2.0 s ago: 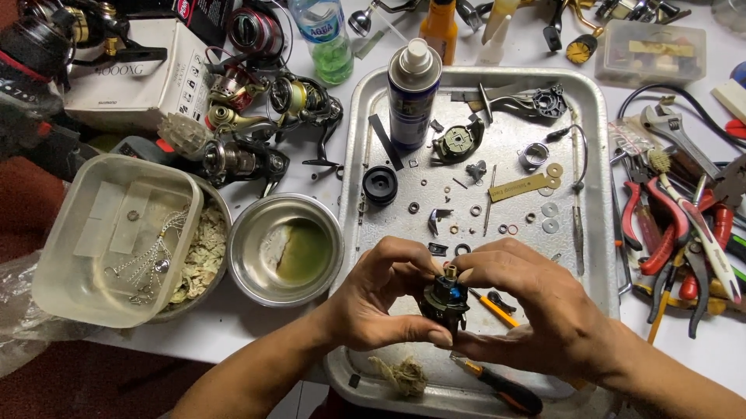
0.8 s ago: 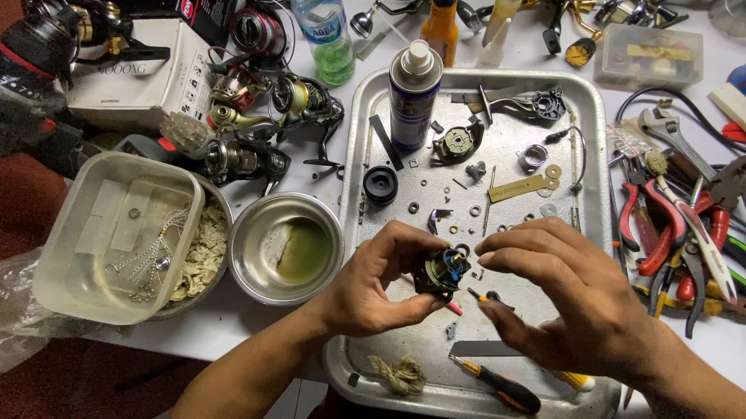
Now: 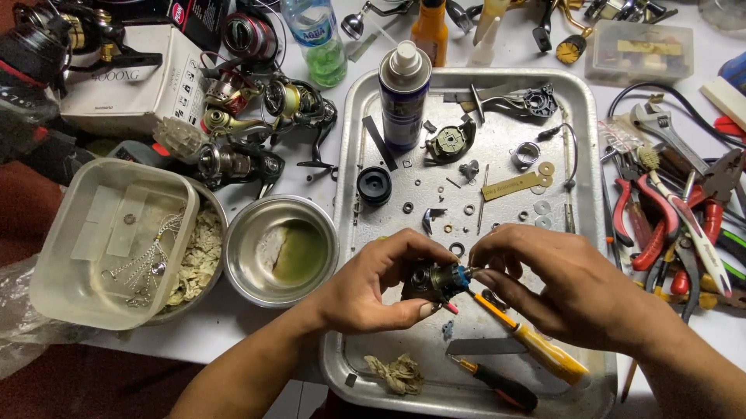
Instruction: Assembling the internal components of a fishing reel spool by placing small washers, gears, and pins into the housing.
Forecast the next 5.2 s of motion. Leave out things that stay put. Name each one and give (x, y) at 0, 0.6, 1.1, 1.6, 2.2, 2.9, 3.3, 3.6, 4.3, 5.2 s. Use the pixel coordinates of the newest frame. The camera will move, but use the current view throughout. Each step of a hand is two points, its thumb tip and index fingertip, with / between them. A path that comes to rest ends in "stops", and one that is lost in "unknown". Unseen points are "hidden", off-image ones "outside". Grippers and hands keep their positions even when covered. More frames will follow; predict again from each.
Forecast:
dark reel body housing: (428, 284) (421, 269) (407, 284) (401, 286) (404, 296) (403, 299) (404, 301) (404, 301) (395, 289) hidden
brass pinion gear shaft: (472, 272) (477, 259) (456, 267) (443, 276) (440, 289) (441, 294) (444, 296) (444, 296) (446, 283) (425, 322)
blue and silver clutch bearing: (460, 276) (476, 259) (457, 268) (447, 277) (450, 290) (453, 295) (460, 297) (462, 297) (476, 287) (488, 282)
left hand: (431, 307)/(452, 261) (405, 297)/(437, 251) (438, 300)/(442, 280) (430, 286)/(436, 279) (436, 295)/(440, 293) (438, 303)/(441, 296) (437, 307)/(445, 299) (436, 306)/(443, 299) (427, 291)/(432, 290) (421, 329)/(404, 314)
right hand: (480, 281)/(475, 263) (499, 268)/(496, 247) (480, 267)/(476, 257) (466, 292)/(458, 256) (453, 307)/(445, 280) (455, 311)/(451, 282) (459, 318)/(458, 292) (461, 319)/(457, 292) (475, 302)/(471, 281) (507, 292)/(470, 274)

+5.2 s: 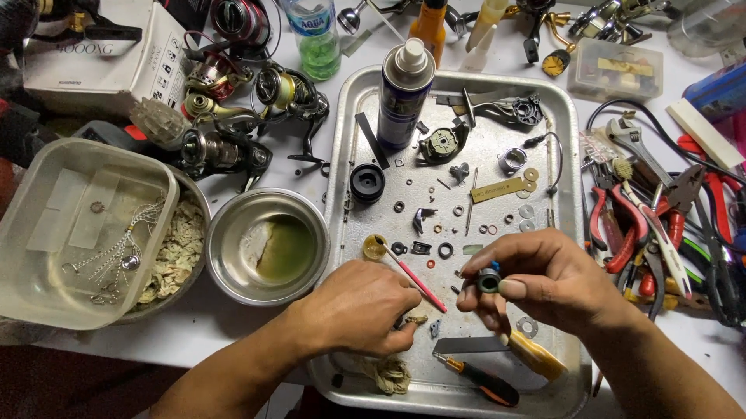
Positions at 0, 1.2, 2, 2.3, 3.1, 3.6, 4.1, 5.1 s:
dark reel body housing: hidden (412, 289) (414, 306) (415, 305) (419, 320) (416, 301) (417, 297) (427, 324)
blue and silver clutch bearing: (488, 280) (461, 283) (464, 302) (466, 302) (468, 321) (469, 297) (469, 291) (470, 317)
left hand: (412, 327)/(394, 313) (455, 292)/(457, 281) (457, 308)/(458, 302) (458, 306)/(462, 300) (465, 322)/(469, 311) (463, 308)/(455, 298) (466, 309)/(453, 293) (464, 320)/(467, 307)
right hand: (508, 290)/(470, 273) (469, 298)/(456, 270) (468, 315)/(466, 295) (471, 315)/(470, 292) (467, 326)/(468, 307) (480, 309)/(475, 308) (479, 304)/(474, 303) (470, 331)/(469, 316)

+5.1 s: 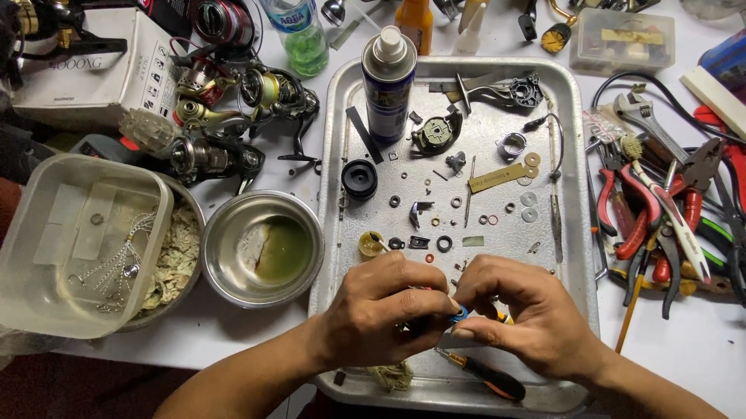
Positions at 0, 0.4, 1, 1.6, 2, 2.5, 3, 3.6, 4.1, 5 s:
dark reel body housing: (414, 325) (409, 337) (411, 320) (412, 327) (405, 307) (405, 309) (404, 310) (401, 301) stops
blue and silver clutch bearing: (459, 315) (459, 323) (460, 324) (455, 328) (455, 319) (457, 340) (459, 336) (455, 309) (458, 306) (458, 318)
left hand: (452, 319)/(454, 305) (453, 327)/(454, 315) (451, 328)/(455, 312) (450, 325)/(451, 315) (451, 327)/(449, 311) (449, 333)/(456, 330) (452, 331)/(456, 322) (447, 306)/(447, 297) (443, 306)/(447, 299) (451, 326)/(450, 308)
right hand: (459, 330)/(461, 314) (457, 341)/(458, 316) (457, 335)/(459, 324) (461, 337)/(454, 325) (448, 332)/(461, 319) (461, 347)/(454, 337) (459, 347)/(460, 332) (449, 317)/(460, 308) (454, 314)/(453, 307) (458, 329)/(441, 312)

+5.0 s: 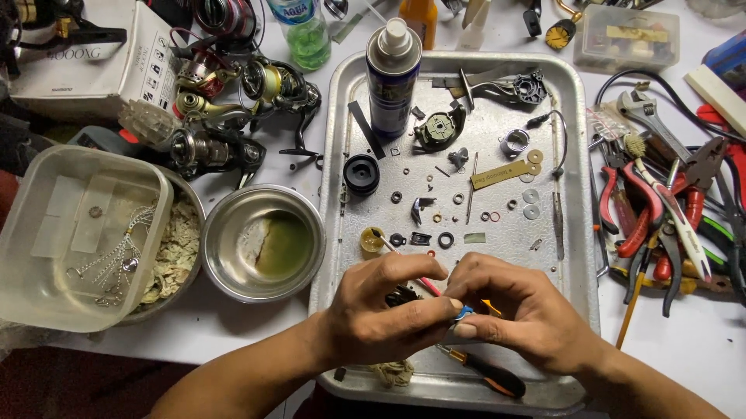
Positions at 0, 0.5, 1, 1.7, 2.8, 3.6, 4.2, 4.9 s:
left hand: (455, 322)/(454, 303) (450, 318)/(456, 305) (459, 325)/(452, 310) (460, 325)/(459, 312) (454, 325)/(461, 312) (451, 304)/(452, 292) stops
right hand: (461, 326)/(444, 308) (470, 321)/(450, 311) (461, 327)/(444, 311) (464, 328)/(450, 313) (470, 326)/(450, 327) (461, 310)/(457, 298) (467, 308)/(464, 290) (466, 311)/(462, 290)

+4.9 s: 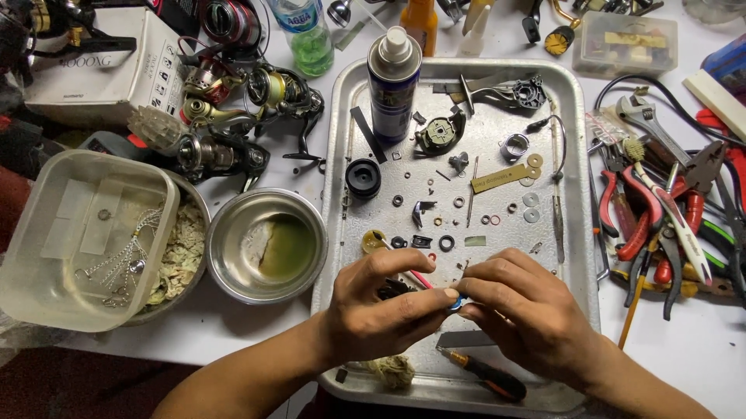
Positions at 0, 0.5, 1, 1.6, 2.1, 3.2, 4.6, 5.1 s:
dark reel body housing: (395, 292) (394, 292) (399, 290) (402, 293) (403, 310) (399, 305) (407, 290) (411, 292)
blue and silver clutch bearing: (456, 303) (462, 329) (460, 337) (461, 341) (466, 327) (467, 338) (451, 296) hidden
left hand: (446, 304)/(450, 294) (448, 330)/(454, 321) (451, 334)/(455, 320) (458, 336)/(464, 321) (451, 317)/(462, 314) (457, 333)/(460, 323) (455, 308)/(449, 297) (456, 312)/(447, 302)
right hand: (464, 311)/(460, 290) (480, 322)/(457, 327) (473, 321)/(449, 330) (472, 347)/(454, 331) (459, 334)/(461, 316) (470, 343)/(460, 324) (455, 313)/(458, 288) (455, 322)/(457, 292)

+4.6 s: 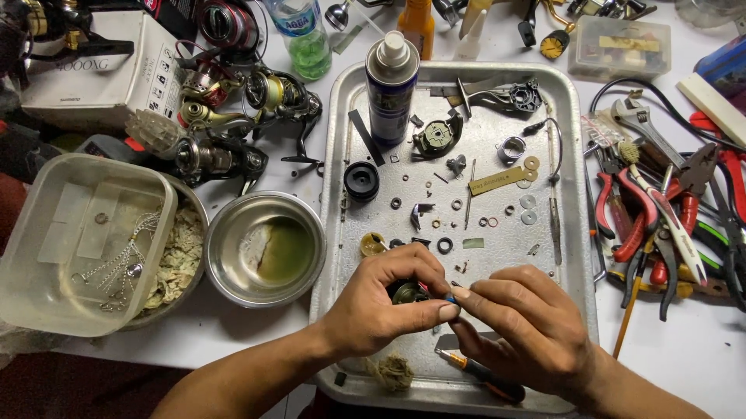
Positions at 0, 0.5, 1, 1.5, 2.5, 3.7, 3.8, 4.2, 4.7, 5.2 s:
dark reel body housing: (407, 293) (410, 295) (411, 297) (415, 297) (398, 279) (360, 254) (355, 249) (336, 237) (336, 236) (349, 239)
blue and silver clutch bearing: (451, 299) hidden hidden hidden (500, 247) stops
left hand: (455, 312)/(448, 301) (456, 316)/(447, 305) (457, 317)/(448, 307) (457, 321)/(451, 311) (411, 247)/(423, 258) (354, 210)/(380, 223) (348, 207)/(374, 219) (316, 195)/(351, 208) (317, 195)/(354, 218) (337, 213)/(370, 231)
right hand: (454, 317)/(457, 291) (455, 326)/(457, 296) (462, 330)/(457, 298) (464, 336)/(459, 313) (507, 260)/(502, 238) (490, 225)/(491, 208) (489, 219)/(488, 202) (454, 204)/(455, 194) (475, 182)/(476, 166) (533, 187)/(538, 178)

